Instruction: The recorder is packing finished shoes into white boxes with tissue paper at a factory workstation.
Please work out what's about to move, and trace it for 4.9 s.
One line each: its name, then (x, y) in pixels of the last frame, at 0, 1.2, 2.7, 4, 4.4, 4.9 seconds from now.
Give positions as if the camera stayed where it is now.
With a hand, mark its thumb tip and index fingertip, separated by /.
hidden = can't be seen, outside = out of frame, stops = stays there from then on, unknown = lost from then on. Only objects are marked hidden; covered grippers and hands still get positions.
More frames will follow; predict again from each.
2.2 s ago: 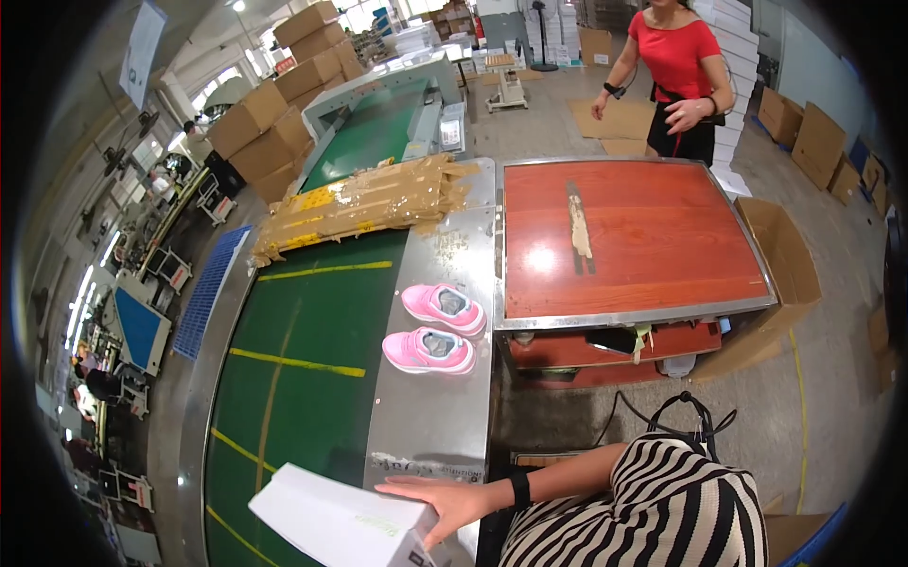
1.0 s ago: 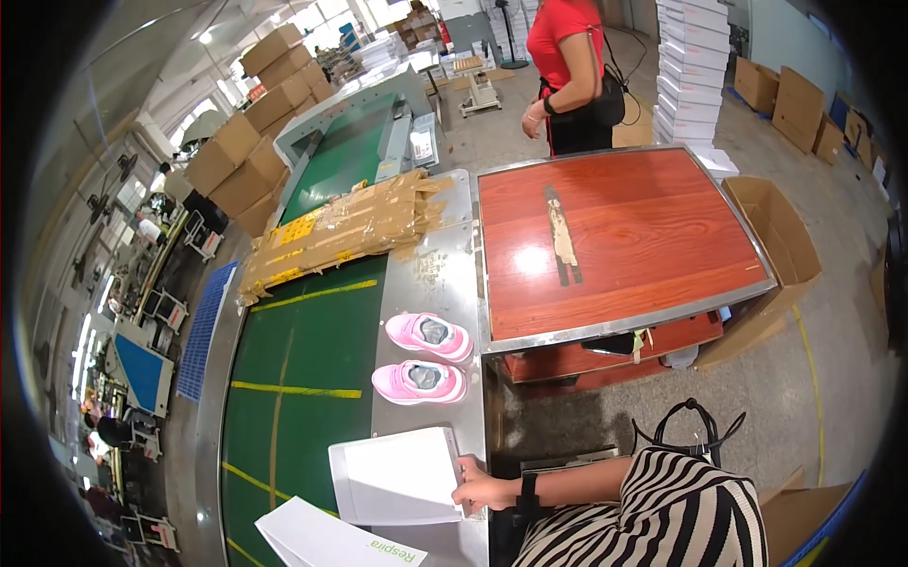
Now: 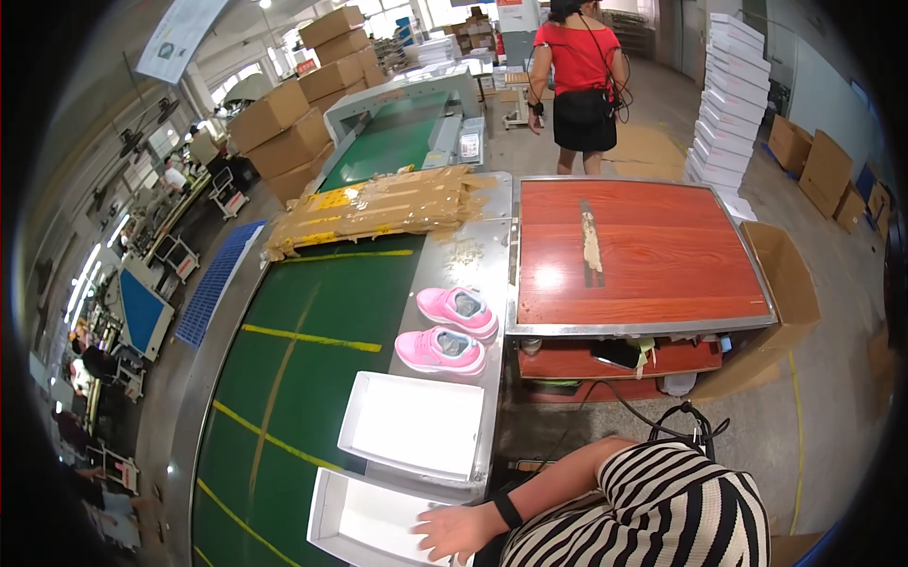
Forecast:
white shoe box: (383, 522) (380, 554) stops
pink sneaker: (457, 310) (457, 310) (419, 317) (404, 561) outside outside
white tissue paper sheet: hidden outside (408, 532) outside outside (375, 534)
left hand: (308, 549)/(302, 547) outside outside outside outside (428, 557)/(397, 540)
right hand: outside/(439, 558) (403, 477)/(388, 469) (417, 343)/(405, 319) (405, 560)/(393, 540) outside/(387, 564) (412, 467)/(395, 450)

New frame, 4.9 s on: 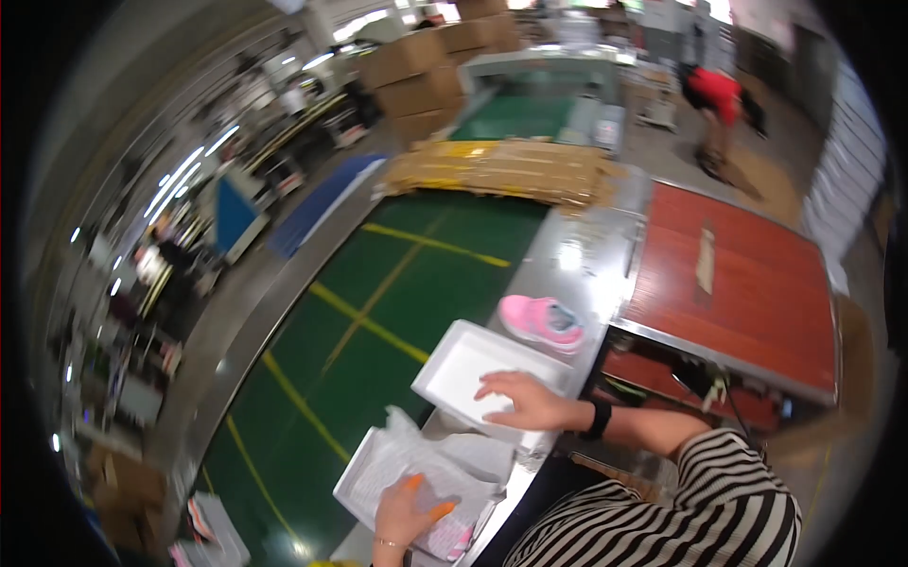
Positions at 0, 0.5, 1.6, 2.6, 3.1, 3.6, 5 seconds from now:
white shoe box lid: (487, 380) (487, 380) (487, 380) (487, 380) (487, 380) (487, 380) (321, 458)
pink sneaker: (541, 322) (544, 318) (415, 373) (385, 417) (371, 492) (421, 475) hidden
white tissue paper sheet: (418, 475) (418, 466) (409, 477) (445, 498) (438, 462) (448, 466) (402, 552)
left hand: (459, 514)/(435, 487) (461, 486)/(450, 482) (432, 466)/(428, 460) (424, 464)/(418, 440) (351, 492)/(355, 500) (412, 475)/(409, 486) (323, 543)/(314, 497)
right hand: (491, 422)/(481, 399) (564, 343)/(564, 325) (478, 393)/(476, 377) (458, 433)/(455, 425) (502, 477)/(490, 438) (511, 475)/(507, 474) (428, 506)/(396, 489)

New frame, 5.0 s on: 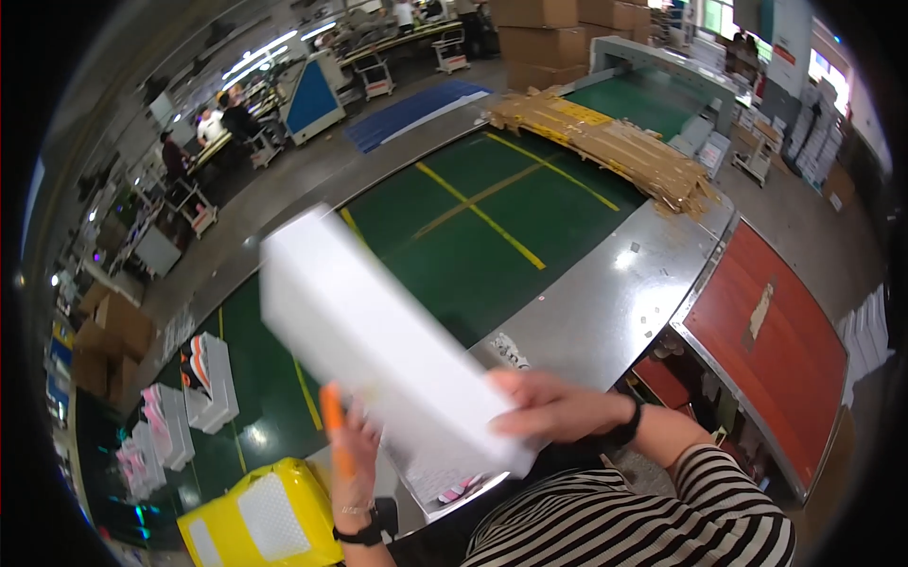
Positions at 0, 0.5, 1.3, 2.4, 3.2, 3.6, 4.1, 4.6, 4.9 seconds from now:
white shoe box: (447, 482) (447, 482) (463, 433) (581, 106) (581, 106) (581, 106) (581, 106) hidden hidden
white shoe box lid: (383, 347) (400, 434) (431, 407) (584, 96) (584, 96) (584, 96) (584, 96) hidden hidden
white shoe box: (207, 381) (207, 381) (207, 381) (207, 381) (216, 375) (280, 369) (379, 408) (441, 434) (439, 410)
white shoe box lid: hidden hidden hidden hidden (234, 387) (293, 398) (446, 406) (503, 439) (493, 404)
black and orange sneaker: (189, 369) (189, 369) (189, 369) (189, 369) (198, 359) (250, 328) (372, 335) (423, 361) (536, 276)
black and orange sneaker: (200, 364) (200, 364) (200, 364) (200, 364) (211, 346) (274, 343) (398, 380) (454, 404) (526, 330)
left hand: (337, 445)/(338, 391) (383, 466)/(369, 452) (400, 431)/(381, 414) (398, 453)/(402, 445) (252, 405)/(227, 398) (346, 386)/(338, 365) (457, 453)/(459, 436) (491, 486)/(496, 466) (501, 470)/(500, 457)
right hand: (495, 429)/(459, 402) (471, 450)/(455, 421) (473, 405)/(471, 390) (576, 183)/(557, 181) (501, 447)/(483, 405) (499, 449)/(478, 407) (455, 395)/(426, 360) (482, 389)/(461, 367) (576, 347)/(570, 311)

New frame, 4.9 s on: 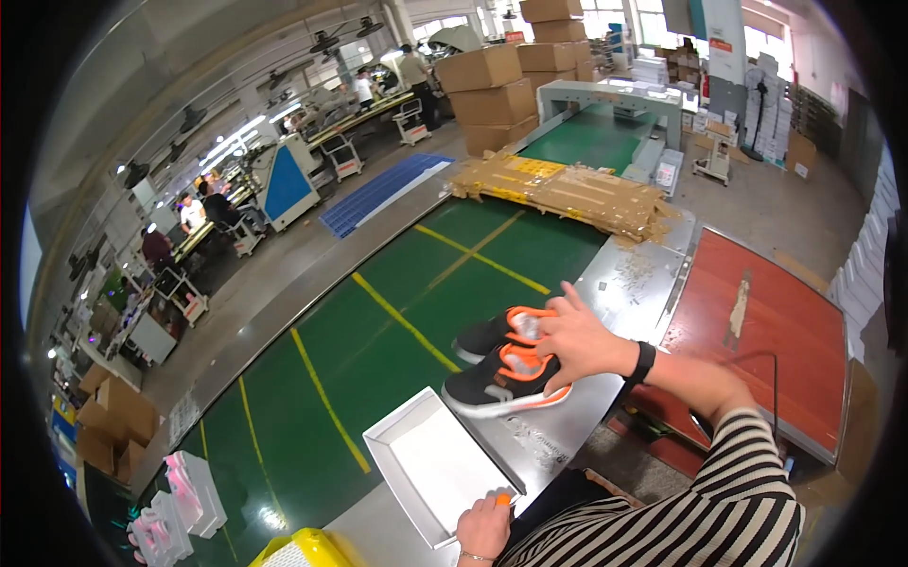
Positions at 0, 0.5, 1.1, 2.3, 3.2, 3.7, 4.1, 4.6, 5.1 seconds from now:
white shoe box: (437, 465) (457, 448) (452, 449) (423, 472) stops
white shoe box lid: (490, 454) (510, 439) (519, 435) (540, 381) (516, 393) stops
black and orange sneaker: (506, 333) (616, 328) (616, 328) (616, 328) (616, 328) (616, 328) (616, 328) (618, 324) (440, 467)
black and orange sneaker: (505, 383) (585, 339) stops
white tissue paper sheet: hidden hidden hidden outside (378, 507) (426, 472) (456, 462) (462, 459) (409, 497)
left hand: (510, 513)/(507, 501) (516, 511)/(503, 497) (472, 514)/(465, 517) (312, 544)/(299, 548) (305, 551)/(286, 547) (326, 557)/(314, 553) (329, 560)/(307, 551) (328, 552)/(308, 545) (318, 558)/(300, 550)
right hand: (556, 390)/(546, 359) (569, 435)/(566, 393) (535, 486)/(523, 435) (611, 386)/(611, 366) (489, 453)/(480, 408) (530, 387)/(530, 352) (537, 382)/(528, 348) (615, 317)/(620, 297) (449, 453)/(455, 435)

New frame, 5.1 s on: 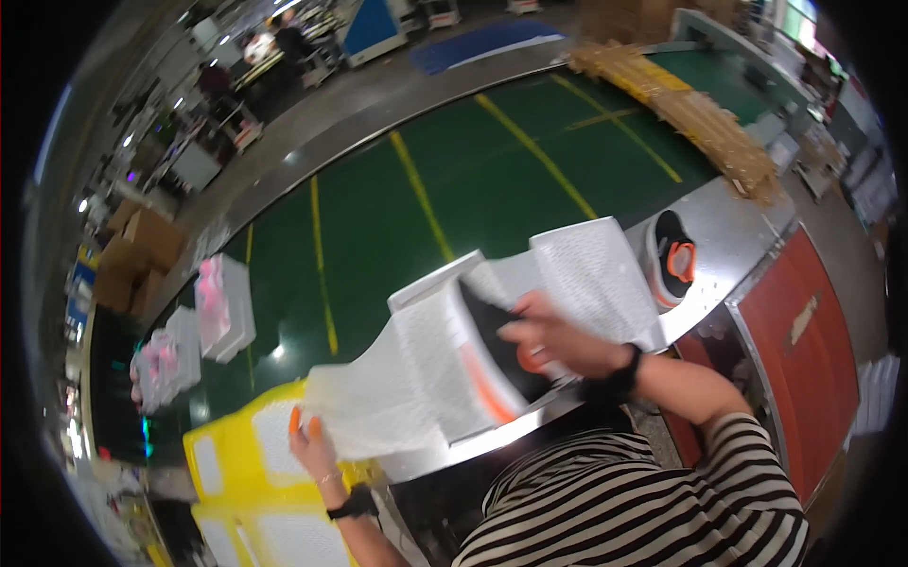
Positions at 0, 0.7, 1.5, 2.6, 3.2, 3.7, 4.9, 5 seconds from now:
black and orange sneaker: (497, 347) (446, 378) (472, 397) stops
black and orange sneaker: (670, 259) (670, 259) (670, 259) (670, 259) (659, 248) (645, 236) (480, 343) (474, 340)
white tissue paper sheet: (426, 369) (510, 321) (481, 325) (488, 364) (485, 325) (497, 329) (495, 309) (484, 317)
left hand: (313, 424)/(295, 412) (479, 293)/(471, 255) (490, 376)/(481, 338) (499, 349)/(495, 328) (516, 392)/(507, 381) (521, 344)/(527, 314) (440, 308)/(435, 307) (431, 302)/(422, 296)
right hand: (510, 333)/(518, 314) (452, 377)/(456, 353) (618, 296)/(616, 275) (542, 382)/(538, 362) (657, 273)/(667, 243) (656, 293)/(669, 272) (524, 371)/(525, 376) (514, 378)/(516, 380)

